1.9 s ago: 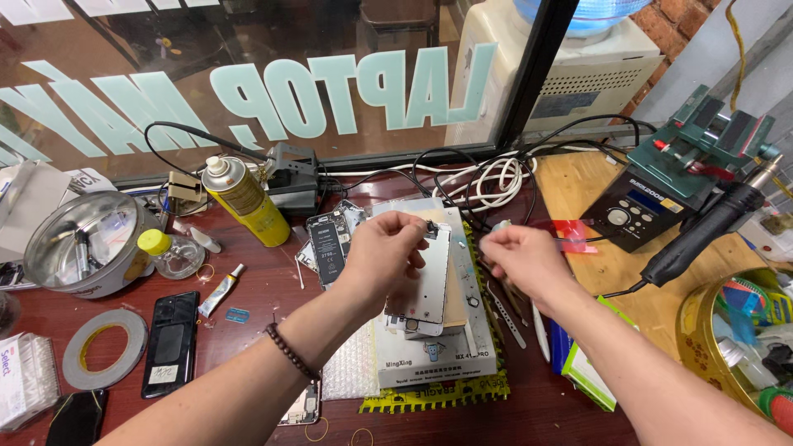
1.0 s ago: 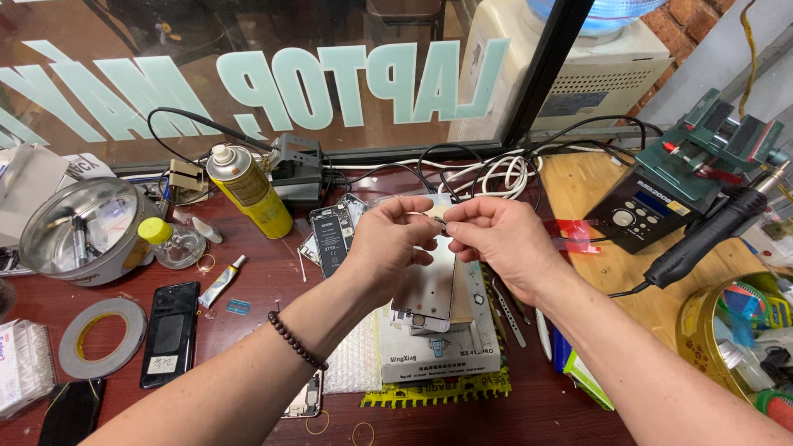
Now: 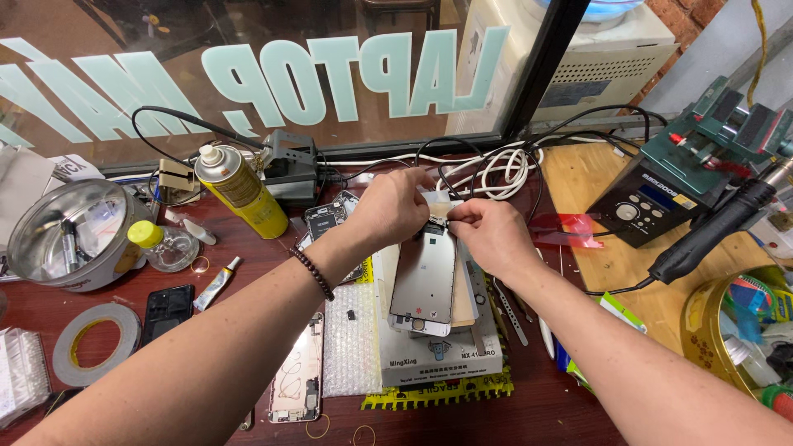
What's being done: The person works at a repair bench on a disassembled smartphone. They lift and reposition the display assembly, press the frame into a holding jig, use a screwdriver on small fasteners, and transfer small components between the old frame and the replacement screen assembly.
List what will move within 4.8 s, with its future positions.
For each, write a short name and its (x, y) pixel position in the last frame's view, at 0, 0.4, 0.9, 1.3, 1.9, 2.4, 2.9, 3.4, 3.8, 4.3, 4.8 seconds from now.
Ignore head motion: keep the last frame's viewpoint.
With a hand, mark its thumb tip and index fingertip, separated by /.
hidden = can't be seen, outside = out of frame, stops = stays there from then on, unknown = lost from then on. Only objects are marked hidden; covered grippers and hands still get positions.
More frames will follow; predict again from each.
left hand: (418, 205)/(429, 187) (429, 225)/(437, 206) (424, 216)/(434, 203) (421, 210)/(432, 193) (430, 219)/(437, 201) (420, 212)/(428, 191) (418, 211)/(427, 190) (423, 214)/(432, 213) (421, 215)/(431, 213) (418, 206)/(431, 187) (426, 217)/(438, 196)
right hand: (453, 226)/(453, 218) (455, 225)/(459, 218) (455, 226)/(456, 219) (450, 220)/(452, 213) (459, 223)/(462, 217) (442, 218)/(444, 211) stops

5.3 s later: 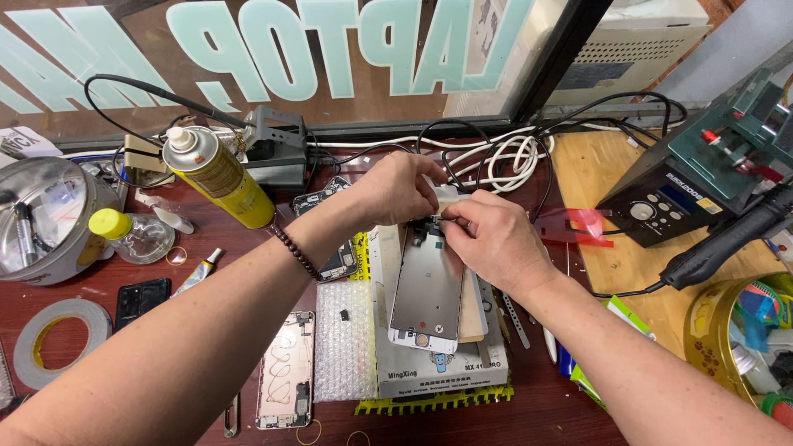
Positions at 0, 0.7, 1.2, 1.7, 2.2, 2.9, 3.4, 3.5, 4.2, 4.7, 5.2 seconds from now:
left hand: (425, 213)/(442, 185) (433, 216)/(442, 189) (431, 210)/(445, 192) (435, 218)/(447, 203) (431, 212)/(439, 208) (427, 215)/(433, 206) (429, 216)/(439, 210) (431, 217)/(441, 211) (423, 202)/(432, 183) stops
right hand: (449, 226)/(448, 219) (448, 225)/(444, 214) (455, 228)/(455, 217) (451, 219)/(451, 210) (445, 221)/(446, 212) (446, 220)/(446, 211) (467, 221)/(459, 205) (466, 221)/(458, 206) (450, 218)/(447, 211) stops

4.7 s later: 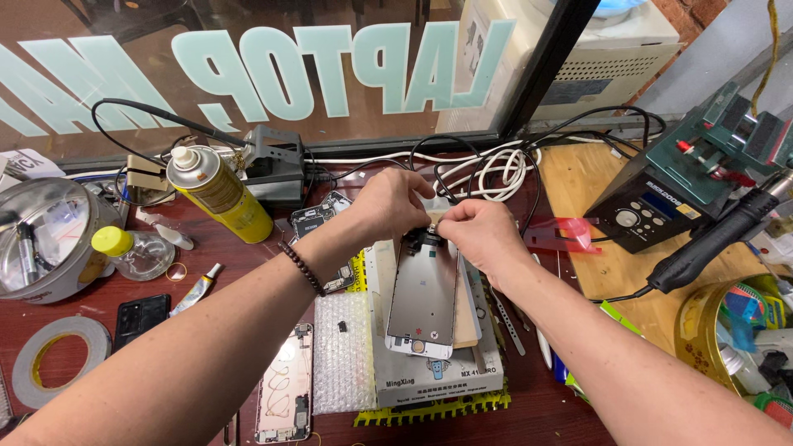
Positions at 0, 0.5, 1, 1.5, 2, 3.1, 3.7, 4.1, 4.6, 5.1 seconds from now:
left hand: (421, 222)/(427, 200) (424, 223)/(428, 197) (424, 226)/(437, 202) (433, 224)/(435, 202) (425, 227)/(433, 205) (424, 226)/(424, 216) (427, 225)/(418, 219) (395, 207)/(395, 208) (421, 264)/(432, 232) (439, 267)/(421, 246)
right hand: (442, 230)/(442, 228) (440, 225)/(442, 226) (442, 228)/(445, 228) (441, 233)/(438, 220) (440, 249)/(436, 238) (451, 241)/(443, 230) (442, 234)/(439, 224) (441, 231)/(441, 227) (444, 233)/(445, 224) (451, 219)/(449, 217)

